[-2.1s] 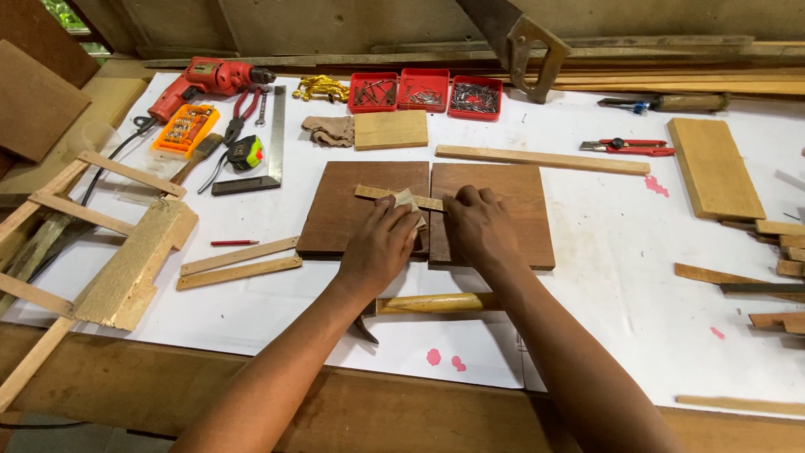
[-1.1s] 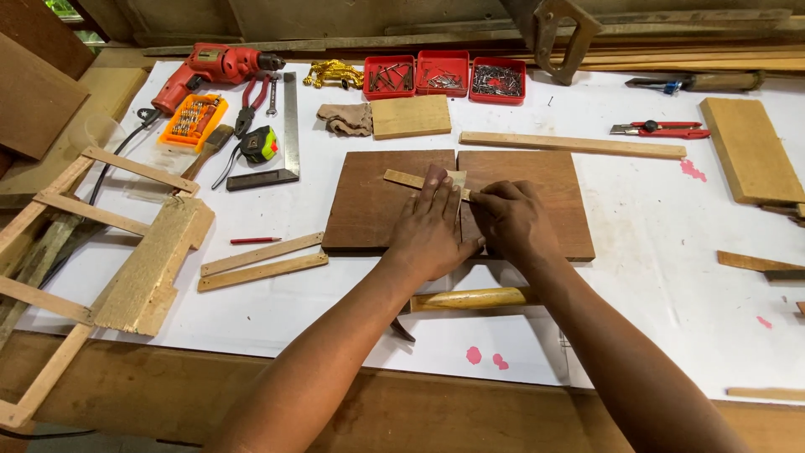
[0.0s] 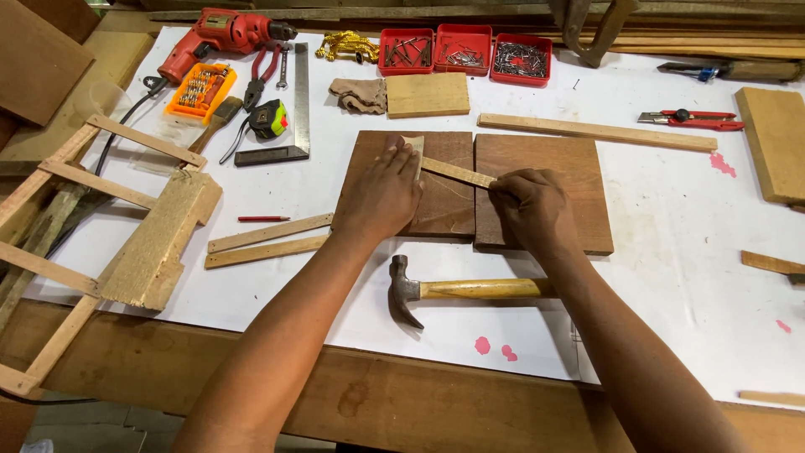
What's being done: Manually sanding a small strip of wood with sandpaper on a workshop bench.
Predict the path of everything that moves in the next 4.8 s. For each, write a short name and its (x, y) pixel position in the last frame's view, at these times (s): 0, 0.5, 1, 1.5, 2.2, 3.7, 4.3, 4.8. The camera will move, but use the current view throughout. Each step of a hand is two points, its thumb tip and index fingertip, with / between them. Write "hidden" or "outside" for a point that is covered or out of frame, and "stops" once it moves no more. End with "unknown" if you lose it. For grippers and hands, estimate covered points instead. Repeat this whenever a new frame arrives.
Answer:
short thin wooden strip: (447, 170) (450, 173) (449, 167) (445, 171) (447, 173) (453, 174) (446, 182) (396, 194)
piece of sandpaper: (402, 157) (458, 177) (450, 169) (398, 157) (400, 160) (419, 162) (458, 184) (408, 197)
left hand: (421, 179)/(413, 152) (469, 211)/(464, 175) (467, 204)/(462, 172) (412, 179)/(404, 152) (420, 184)/(410, 159) (434, 183)/(425, 159) (472, 223)/(469, 185) (417, 231)/(419, 198)
right hand: (492, 196)/(493, 189) (491, 196)/(495, 188) (490, 196)/(493, 187) (491, 197)/(494, 188) (489, 197)/(493, 189) (493, 197)/(497, 188) (498, 192)/(500, 185) (439, 206)/(443, 192)

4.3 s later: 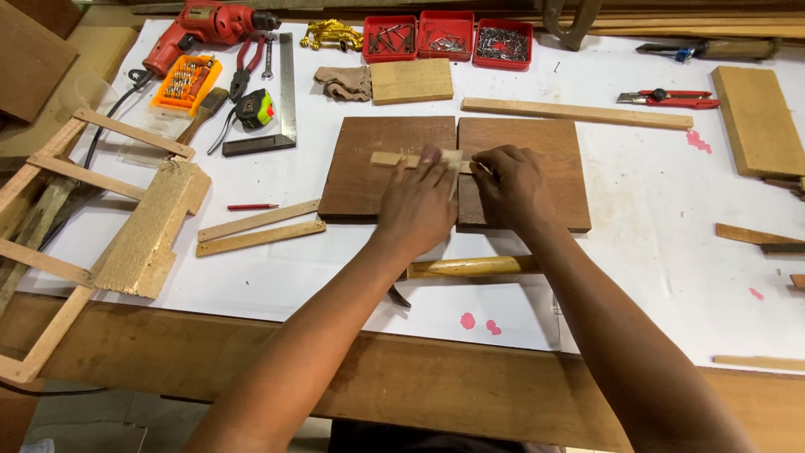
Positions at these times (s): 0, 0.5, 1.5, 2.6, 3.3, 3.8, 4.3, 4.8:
short thin wooden strip: (428, 162) (381, 176) (444, 150) (453, 143) (515, 169) (660, 169) (642, 164) (655, 161)
piece of sandpaper: (440, 166) (392, 180) hidden hidden (361, 178) stops
left hand: (454, 201)/(449, 165) (400, 211)/(401, 179) (405, 142)/(399, 142) (414, 149)/(412, 135) (477, 170)/(475, 160) (626, 166)/(624, 159) (616, 150)/(612, 154) (565, 165)/(564, 156)
right hand: (478, 170)/(479, 164) (422, 186)/(425, 173) (485, 156)/(488, 145) (497, 144)/(501, 136) (570, 180)/(578, 172) (741, 173)/(745, 164) (709, 165)/(708, 160) (626, 153)/(628, 133)

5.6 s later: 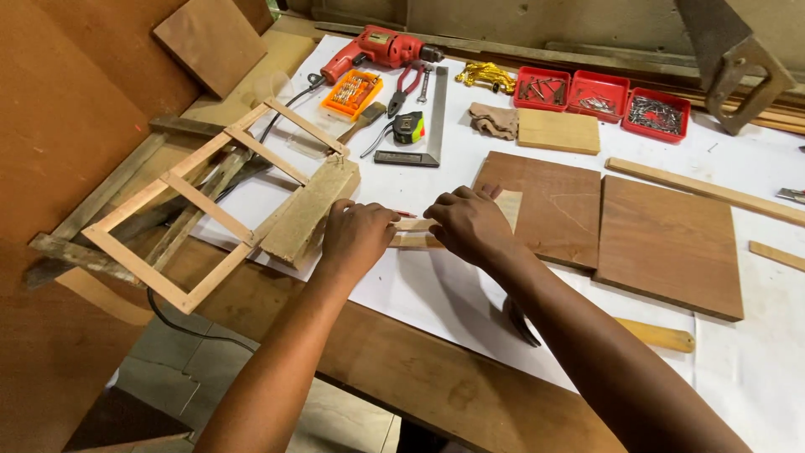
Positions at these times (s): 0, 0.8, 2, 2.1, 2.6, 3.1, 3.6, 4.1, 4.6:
thin wooden strip with end holes: (405, 225) (463, 200) (630, 232) (629, 232) (651, 236) (651, 236) (653, 236) (656, 237) (649, 234)
piece of sandpaper: (503, 208) (503, 208) (503, 208) (503, 208) (502, 209) (548, 207) (642, 239) (610, 233) (667, 248)
left hand: (393, 229)/(394, 221) (445, 197)/(452, 193) (628, 250)/(612, 205) (629, 250)/(611, 202) (499, 224)/(503, 197) (548, 211)/(553, 187) (606, 230)/(602, 230) stops
right hand: (434, 232)/(428, 217) (501, 214)/(497, 196) (678, 248)/(676, 238) (675, 246)/(674, 237) (504, 256)/(509, 212) (558, 239)/(557, 203) (640, 263)/(650, 231) (616, 253)/(621, 224) (654, 261)/(671, 235)

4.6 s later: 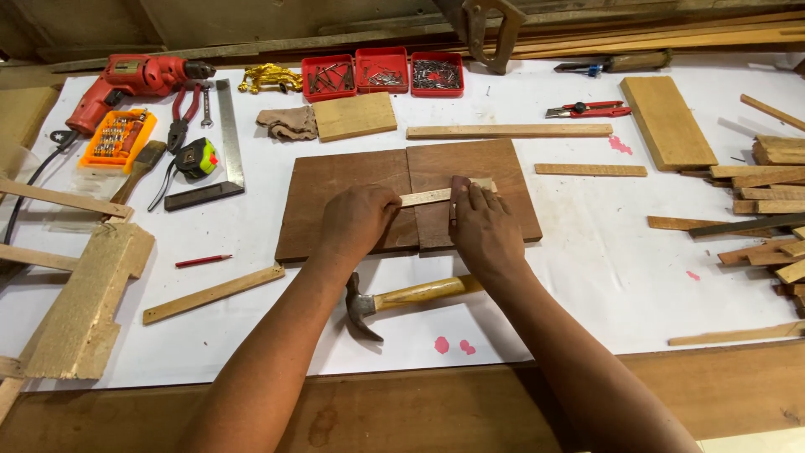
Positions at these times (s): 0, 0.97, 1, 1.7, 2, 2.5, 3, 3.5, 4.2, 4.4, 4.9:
piece of sandpaper: (470, 196) (419, 200) (418, 199) (418, 199) (439, 193) (416, 198) (473, 188) (421, 196) (412, 199) (468, 189) (411, 201)
right hand: (454, 216)/(461, 186) (415, 218)/(418, 186) (407, 217)/(410, 185) (410, 218)/(410, 193) (432, 208)/(433, 190) (409, 217)/(412, 194) (465, 206)/(468, 186) (416, 218)/(418, 194) (412, 220)/(409, 200) (457, 208)/(462, 188) (402, 221)/(401, 199)

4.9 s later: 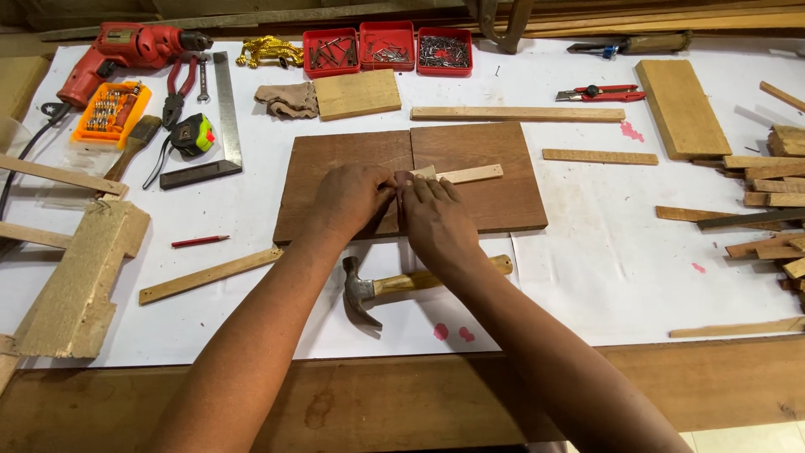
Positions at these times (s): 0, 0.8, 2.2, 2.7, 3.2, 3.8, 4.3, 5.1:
thin wooden strip with end holes: (447, 176) (445, 176) (446, 179) (434, 179) (437, 180) (439, 179) (431, 182) (440, 165)
piece of sandpaper: (416, 184) (411, 183) (403, 185) (385, 189) (452, 179) (438, 178) (377, 187) (331, 174)
left hand: (393, 193)/(391, 187) (390, 190)/(389, 184) (452, 232)/(419, 178) (423, 234)/(397, 180) (497, 225)/(468, 172) (478, 227)/(452, 171) (407, 223)/(387, 180) (400, 171)/(396, 162)
right hand: (407, 204)/(407, 181) (403, 204)/(402, 178) (479, 192)/(475, 177) (478, 193)/(476, 179) (482, 190)/(477, 176) (484, 188)/(481, 174) (482, 191)/(480, 176) (481, 169)/(483, 164)

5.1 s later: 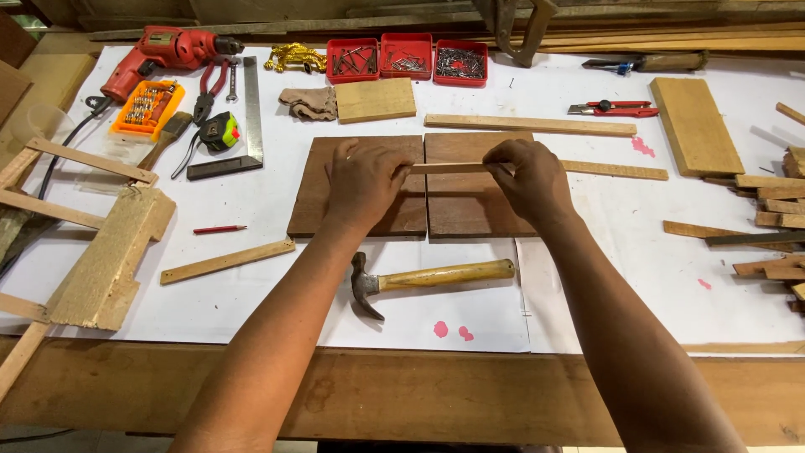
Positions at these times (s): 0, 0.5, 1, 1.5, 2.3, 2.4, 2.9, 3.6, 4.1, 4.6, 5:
thin wooden strip with end holes: (448, 167) (448, 179) (451, 180) (451, 180) (451, 180) (451, 180) (446, 181) (453, 180) (440, 182) (441, 182) (450, 181)
piece of sandpaper: (342, 170) (342, 170) (351, 182) (331, 185) (409, 153) (450, 156) (473, 168) (417, 179) (462, 175) (465, 171) (405, 174)
left hand: (408, 170)/(405, 161) (407, 182)/(403, 180) (359, 195)/(344, 170) (344, 220)/(332, 194) (419, 194)/(415, 161) (439, 176)/(450, 150) (481, 200)/(492, 178) (422, 206)/(433, 182) (466, 202)/(474, 181) (474, 198)/(483, 176) (420, 215)/(420, 183)
right hand: (486, 172)/(488, 167) (482, 185)/(486, 179) (402, 211)/(405, 196) (347, 202)/(350, 187) (425, 169)/(428, 163) (465, 162)/(464, 157) (508, 193)/(504, 181) stops

